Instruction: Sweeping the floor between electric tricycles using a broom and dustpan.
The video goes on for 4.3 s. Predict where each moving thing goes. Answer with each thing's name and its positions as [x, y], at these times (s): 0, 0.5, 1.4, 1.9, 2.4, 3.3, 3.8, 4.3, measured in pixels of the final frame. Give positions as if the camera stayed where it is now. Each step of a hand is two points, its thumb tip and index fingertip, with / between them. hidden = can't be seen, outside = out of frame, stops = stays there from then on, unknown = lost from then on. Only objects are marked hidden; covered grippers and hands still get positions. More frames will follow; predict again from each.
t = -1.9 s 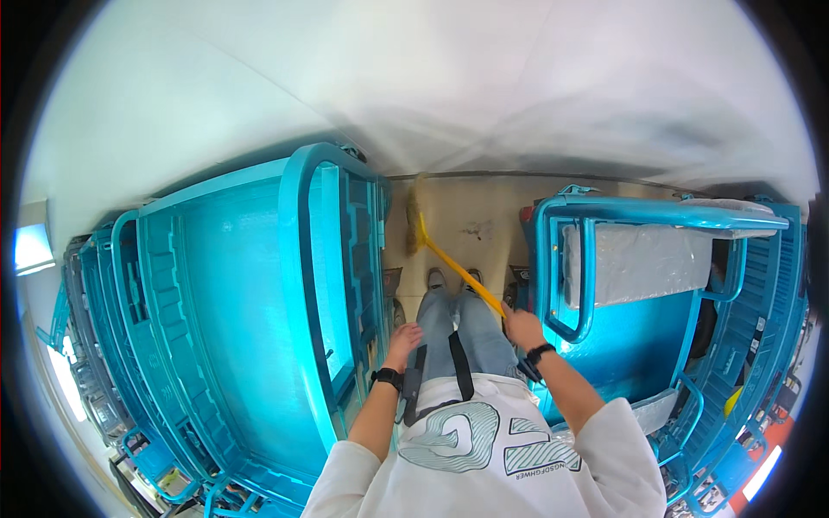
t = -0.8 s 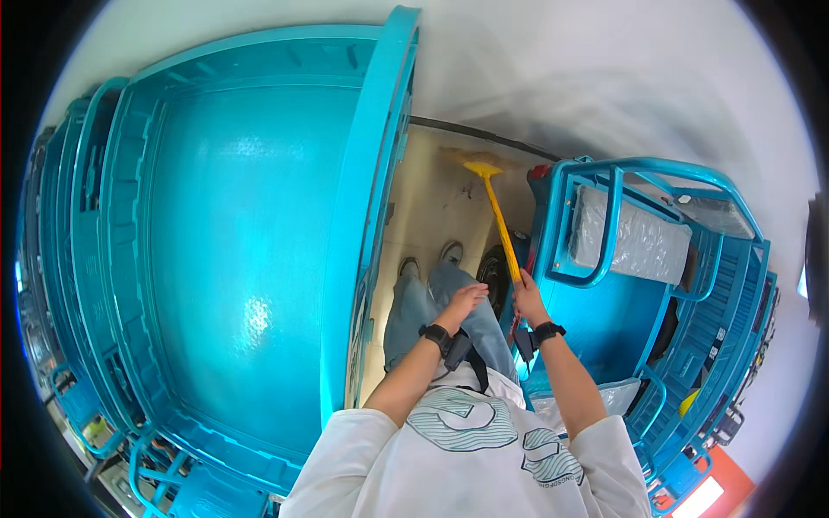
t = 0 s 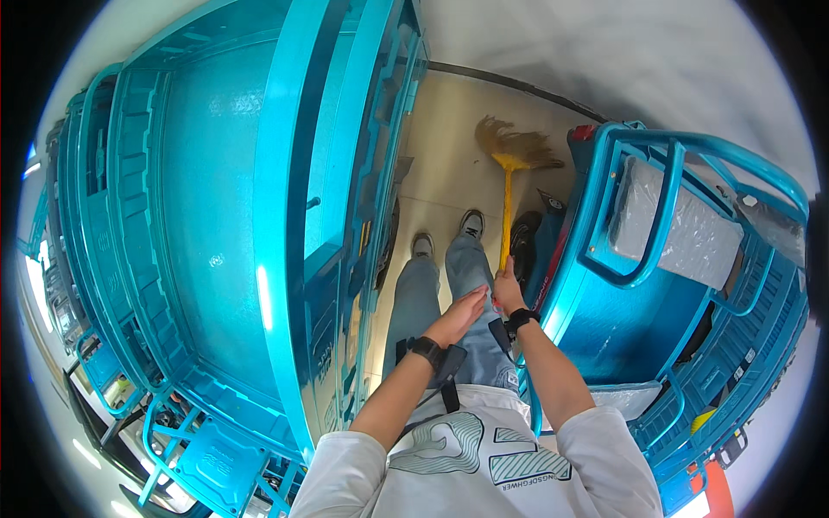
yellow-handled broom: [508, 201] [472, 258] [510, 176] [501, 243] [487, 248] [478, 276] [481, 258] [461, 306]
left hand: [481, 292]/[488, 288] [454, 328]/[462, 338] [431, 348]/[442, 347] [470, 322]/[481, 323] [445, 337]/[455, 336] [428, 353]/[438, 352] [415, 356]/[427, 354] [450, 353]/[454, 359]
right hand: [500, 270]/[510, 257] [477, 325]/[485, 309] [509, 243]/[513, 232] [516, 327]/[518, 310] [502, 315]/[504, 300] [487, 334]/[491, 319] [479, 330]/[486, 315] [456, 377]/[464, 363]

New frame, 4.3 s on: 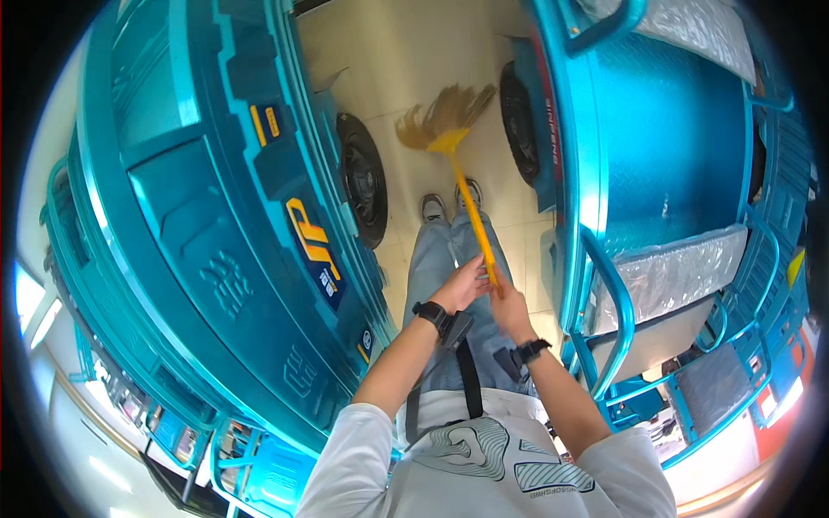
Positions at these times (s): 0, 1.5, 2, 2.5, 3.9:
yellow-handled broom: [466, 194] [468, 184] [455, 212] [455, 231] [470, 259]
left hand: [479, 258]/[488, 265] [480, 251]/[480, 258] [469, 296]/[465, 298] [469, 307]/[462, 306] [496, 308]/[498, 312]
right hand: [496, 285]/[501, 265] [474, 284]/[482, 264] [460, 334]/[469, 310] [461, 342]/[467, 322] [491, 336]/[495, 319]

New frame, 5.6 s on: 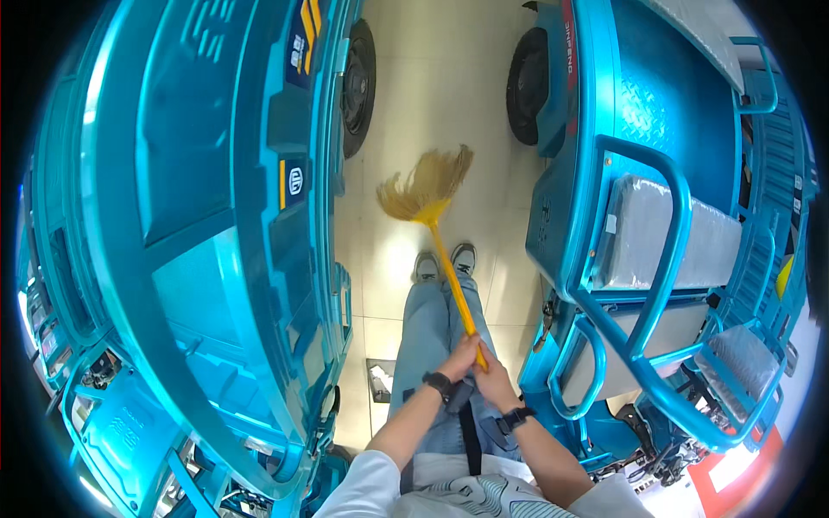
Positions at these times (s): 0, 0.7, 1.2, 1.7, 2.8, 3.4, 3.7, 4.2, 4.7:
yellow-handled broom: [448, 265] [433, 253] [470, 237] [441, 310] [462, 352] [479, 291] [469, 324] [467, 354] [454, 376]
left hand: [472, 332]/[476, 337] [471, 304]/[478, 314] [486, 309]/[483, 315] [476, 372]/[468, 371] [502, 410]/[512, 409] [468, 403]/[480, 389] [494, 396]/[504, 395] [486, 436]/[498, 430] [378, 466]/[391, 454]
right hand: [473, 363]/[480, 340] [477, 341]/[478, 320] [476, 350]/[484, 329] [466, 409]/[471, 388] [509, 414]/[504, 399] [512, 347]/[511, 339] [502, 373]/[500, 371] [508, 405]/[502, 406] [493, 408]/[488, 412]

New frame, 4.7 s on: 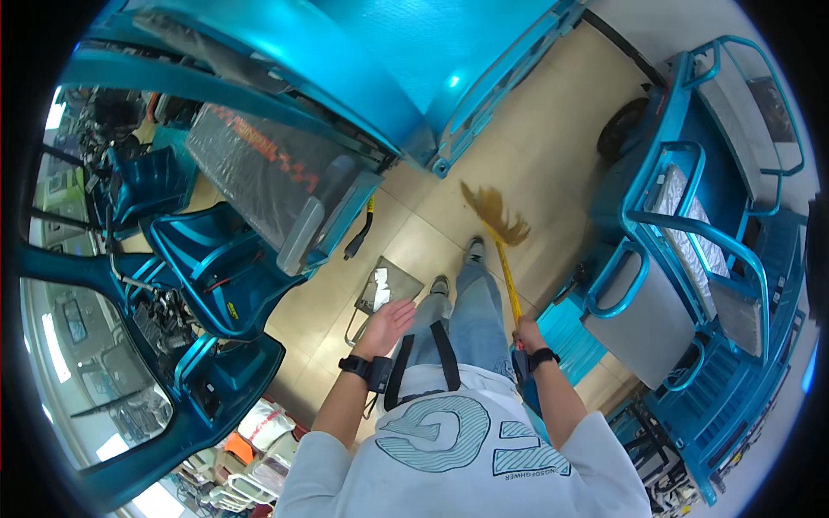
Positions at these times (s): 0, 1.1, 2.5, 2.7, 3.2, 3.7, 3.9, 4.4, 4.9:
yellow-handled broom: [505, 265] [493, 275] [465, 344] [471, 344] [471, 273] [497, 309] [488, 302] [427, 361] [455, 323]
long-handled metal dustpan: [383, 291] [382, 296] [388, 294] [385, 293] [396, 302] [397, 302] [398, 302] [395, 305] [403, 298]
left hand: [394, 303]/[411, 302] [356, 338]/[361, 338] [356, 324]/[350, 322] [361, 328]/[352, 324] [373, 348]/[368, 341] [377, 346]/[370, 337] [379, 344]/[374, 336] [380, 344]/[373, 335] [389, 339]/[380, 332]
right hand: [522, 317]/[514, 322] [505, 325]/[503, 326] [458, 420]/[453, 424] [467, 425]/[462, 429] [492, 338]/[500, 340] [508, 385]/[504, 388] [493, 368]/[489, 373] [458, 439]/[451, 442] [463, 379]/[459, 385]

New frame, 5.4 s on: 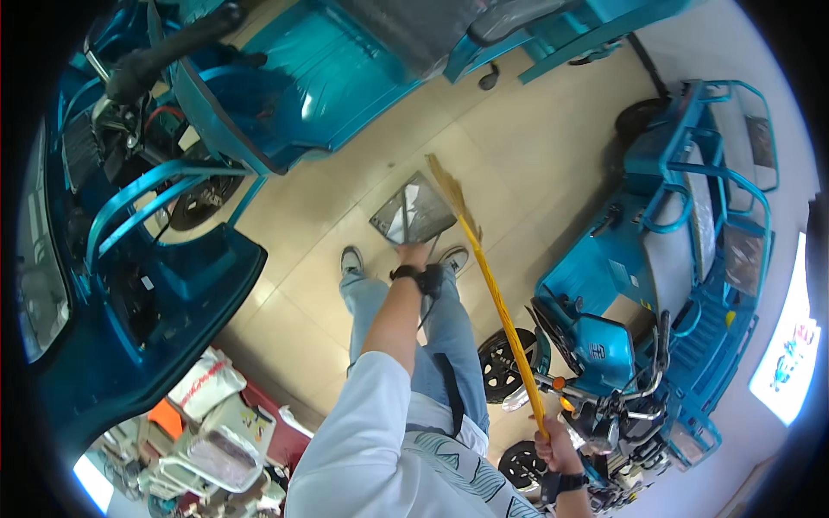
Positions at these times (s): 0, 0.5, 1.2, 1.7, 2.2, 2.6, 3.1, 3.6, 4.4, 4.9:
yellow-handled broom: [499, 300] [517, 351] [470, 213] [451, 211] [459, 246] [370, 301] [451, 230] [453, 199] [496, 259] [475, 266]
long-handled metal dustpan: [412, 216] [407, 219] [358, 288] [333, 338] [331, 348] [327, 377] [328, 390] [334, 379] [327, 343] [323, 344]
left hand: [420, 262]/[419, 255] [403, 286]/[398, 278] [365, 363]/[355, 354] [347, 419]/[337, 416] [354, 433]/[345, 431] [378, 466]/[367, 463] [379, 457]/[369, 456] [372, 446]/[362, 445] [340, 418]/[332, 411] [341, 424]/[332, 416]
right hand: [550, 416]/[534, 421] [501, 440]/[490, 439] [505, 272]/[504, 284] [508, 244]/[508, 236] [551, 287]/[544, 272] [430, 288]/[424, 281] [528, 226]/[517, 215] [525, 227]/[523, 220] [556, 331]/[548, 327] [501, 312]/[506, 319]

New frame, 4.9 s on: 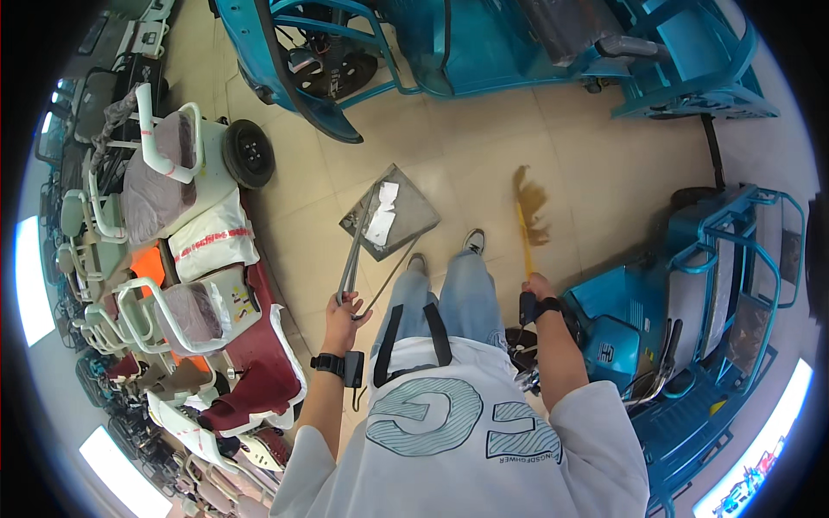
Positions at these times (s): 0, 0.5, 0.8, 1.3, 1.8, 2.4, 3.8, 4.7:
yellow-handled broom: [526, 240] [544, 251] [593, 225] [561, 226] [612, 220] [573, 240] [499, 262] [552, 181]
long-handled metal dustpan: [385, 220] [378, 236] [392, 229] [422, 210] [448, 198] [438, 205] [385, 242] [422, 224]
left hand: [353, 308]/[349, 297] [354, 296]/[350, 286] [353, 302]/[350, 295] [370, 284]/[367, 282] [389, 269]/[387, 269] [384, 272]/[382, 270] [351, 315]/[349, 304] [391, 284]/[389, 279]
right hand: [533, 290]/[534, 299] [564, 317]/[558, 330] [600, 268]/[594, 276] [566, 282]/[557, 284] [619, 268]/[610, 275] [583, 321]/[575, 317] [502, 281]/[503, 288] [578, 240]/[581, 228]

